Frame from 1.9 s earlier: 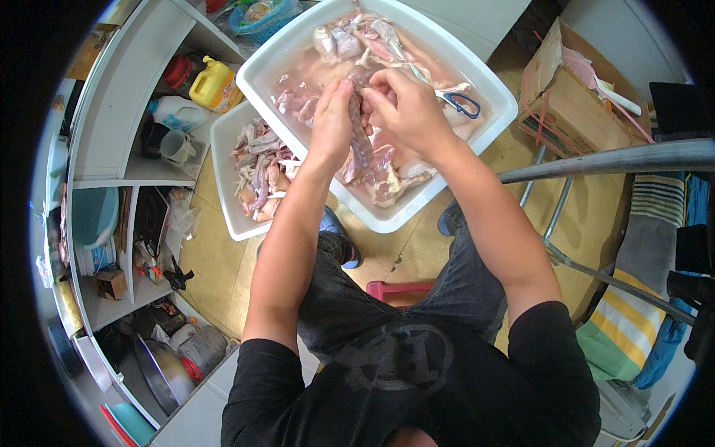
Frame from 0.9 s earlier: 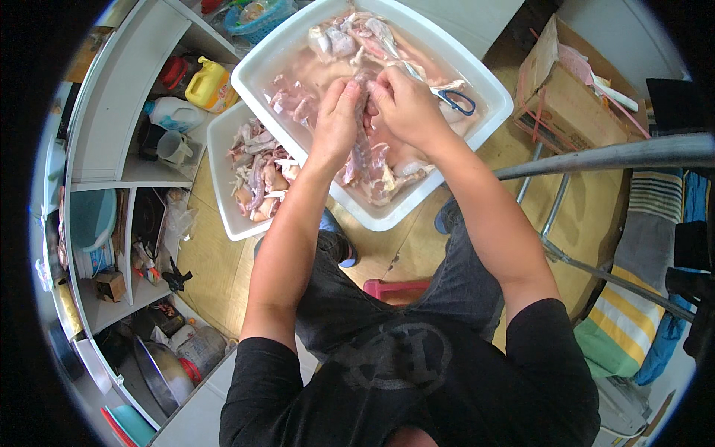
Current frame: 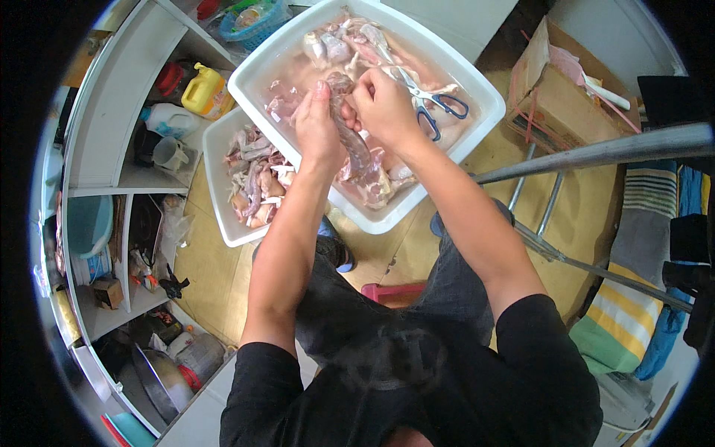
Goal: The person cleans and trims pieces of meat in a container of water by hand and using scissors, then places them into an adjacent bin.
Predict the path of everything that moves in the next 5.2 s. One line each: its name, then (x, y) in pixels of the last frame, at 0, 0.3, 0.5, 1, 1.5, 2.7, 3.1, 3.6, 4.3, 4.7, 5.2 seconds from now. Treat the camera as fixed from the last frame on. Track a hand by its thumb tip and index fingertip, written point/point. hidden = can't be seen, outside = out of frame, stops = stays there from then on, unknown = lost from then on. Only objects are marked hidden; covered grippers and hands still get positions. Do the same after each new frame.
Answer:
raw poultry neck: (349, 132) (342, 129) (342, 129) (343, 132) (339, 136) (342, 139) (271, 116) (241, 183) (251, 188) stops
raw poultry neck: hidden hidden hidden hidden hidden hidden hidden hidden (348, 84) (367, 88) (356, 90)
left hand: (320, 82)/(339, 87) (312, 82)/(335, 87) (313, 83)/(340, 89) (327, 78)/(345, 89) (328, 83)/(349, 96) (349, 98)/(347, 105) (249, 61)/(266, 73) (214, 140)/(208, 143) (346, 92)/(349, 82) (363, 102)/(358, 82) (339, 90)/(338, 85)
right hand: (358, 83)/(361, 88) (372, 81)/(360, 76) (357, 84)/(349, 84) (374, 75)/(374, 90) (398, 61)/(390, 64) (365, 122)/(370, 118) (359, 94)/(358, 88) (355, 109)/(350, 103) (375, 118)/(368, 102) (384, 73)/(378, 63) (368, 91)/(375, 77)

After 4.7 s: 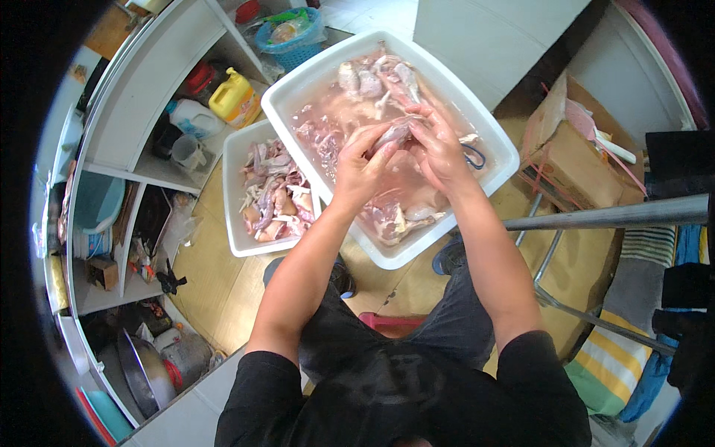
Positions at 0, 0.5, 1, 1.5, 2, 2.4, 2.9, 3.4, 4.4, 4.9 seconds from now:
raw poultry neck: (395, 133) (385, 134) (395, 140) (378, 152) (387, 151) (388, 154) (388, 155) (374, 168) (358, 174) (353, 177)
blue-handled scissors: (466, 151) (466, 151) (466, 151) (466, 151) (466, 151) (466, 151) (466, 151) (466, 151) (448, 151) (401, 185)
left hand: (391, 147)/(388, 127) (370, 131)/(369, 127) (384, 144)/(375, 141) (361, 139)/(357, 136) (378, 147)/(379, 138) (373, 143)/(372, 154) (375, 156)/(367, 154) (361, 164)/(359, 156) (345, 162)/(345, 161) (340, 162)/(341, 160)
right hand: (413, 122)/(408, 110) (396, 136)/(404, 123) (395, 145)/(398, 132) (389, 157)/(387, 147) (399, 159)/(397, 152) (395, 158)/(393, 143) (398, 159)/(395, 144) (383, 179)/(388, 167) (460, 157)/(460, 154) (412, 196)/(414, 163)

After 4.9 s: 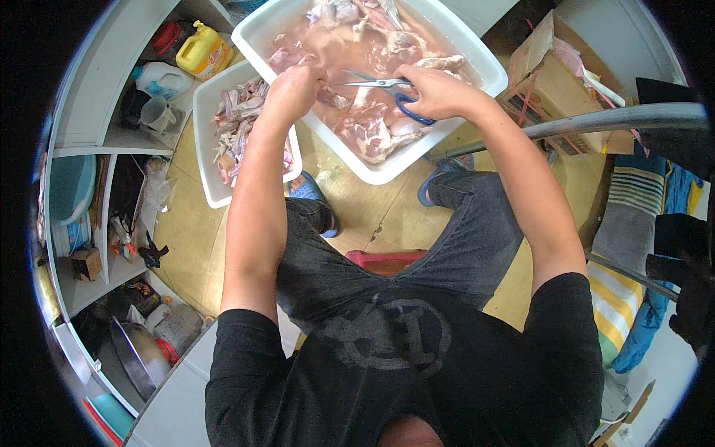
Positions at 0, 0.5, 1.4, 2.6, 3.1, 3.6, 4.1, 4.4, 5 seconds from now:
raw poultry neck: (332, 98) (342, 103) (349, 105) (343, 110) (390, 68) (394, 58) (391, 55) (389, 52) (386, 44)
blue-handled scissors: (388, 85) (364, 91) (370, 90) (421, 59) (429, 63) stops
left hand: (317, 83)/(318, 82) (330, 89)/(330, 87) (335, 77)/(337, 71) (333, 113)/(334, 94) (400, 83)/(386, 61) (393, 66)/(396, 59) (380, 61)/(394, 58) (374, 61)/(390, 54) (361, 62)/(370, 43)
right hand: (397, 110)/(397, 79) (370, 114)/(368, 85) (378, 106)/(376, 81) (426, 73)/(435, 59) (399, 54)/(401, 46) (402, 34)/(409, 27) (396, 33)/(395, 41) (400, 31)/(394, 35) (408, 24)/(400, 25)

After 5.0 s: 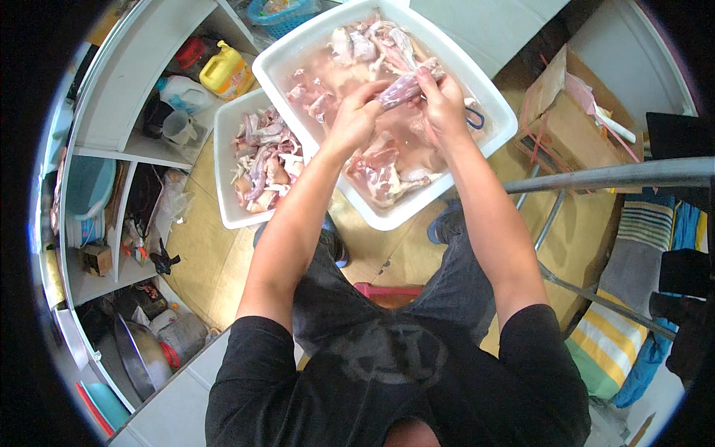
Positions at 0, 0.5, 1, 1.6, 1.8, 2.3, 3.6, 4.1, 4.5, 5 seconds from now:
raw poultry neck: (400, 89) (376, 101) (382, 120) (386, 109) (386, 101) (391, 105) (383, 95) (383, 84) (373, 96) (385, 109)
left hand: (375, 106)/(385, 87) (365, 88)/(373, 103) (373, 114)/(367, 115) (370, 106)/(368, 99) (371, 100)/(373, 95) (385, 108)/(381, 116) (377, 101)/(371, 108) (358, 80)/(361, 81) (363, 82)/(368, 97) (356, 97)/(351, 103)
right hand: (421, 70)/(414, 71) (390, 115)/(393, 104) (395, 125)/(395, 122) (384, 122)/(382, 113) (386, 117)/(381, 109) (393, 122)/(392, 105) (385, 115)/(387, 101) (381, 103)/(385, 91) (382, 115)/(376, 101) (399, 109)/(387, 108)

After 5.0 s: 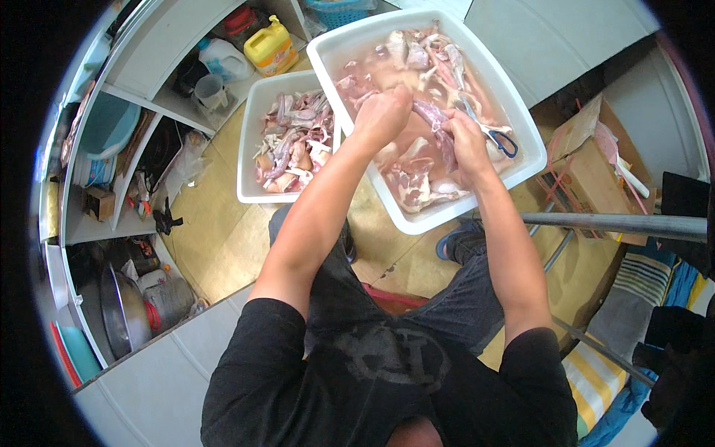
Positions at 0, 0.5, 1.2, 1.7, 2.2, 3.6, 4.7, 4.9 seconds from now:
raw poultry neck: (433, 118) (454, 115) (420, 121) (408, 125) (409, 124) (405, 127) (410, 111) (414, 105)
blue-handled scissors: (485, 131) (485, 131) (485, 131) (489, 131) (498, 131) (485, 147) (503, 131) (509, 131)
left hand: (407, 101)/(400, 105) (421, 106)/(418, 113) (411, 112)/(408, 111) (399, 114)/(398, 112) (401, 116)/(400, 115) (408, 106)/(404, 106) (409, 117)/(393, 108) (412, 120)/(404, 91)
right hand: (447, 122)/(436, 118) (463, 120)/(457, 104) (420, 126)/(424, 115) (485, 133)/(488, 122) (485, 143)/(485, 137) (450, 143)/(451, 136) (472, 131)/(473, 122) (485, 135)/(488, 127)

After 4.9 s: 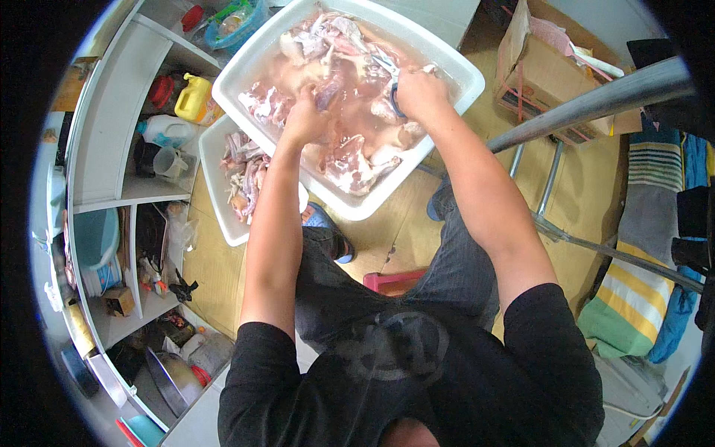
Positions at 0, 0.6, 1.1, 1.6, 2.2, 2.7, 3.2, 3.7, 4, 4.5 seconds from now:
raw poultry neck: (327, 93) (325, 84) (329, 72) (335, 79) (337, 86) (340, 88) (343, 88) (344, 86) (349, 86) (353, 81)
blue-handled scissors: (394, 74) (374, 77) stops
left hand: (331, 108)/(313, 85) (304, 92)/(289, 66) (306, 76)/(317, 83) (343, 82)/(342, 84) (331, 83)/(347, 84) (338, 87)/(353, 83) (341, 89)/(355, 86) (340, 92)/(358, 86) (343, 97)/(361, 91) (347, 99)/(365, 89)
right hand: (407, 86)/(408, 76) (341, 92)/(335, 76) (334, 89)/(328, 68) (330, 69)/(330, 64) (328, 63)/(328, 46) (335, 50)/(336, 54) (335, 50)/(339, 54) (335, 51)/(342, 51) (337, 42)/(342, 45) (352, 30)/(354, 33)

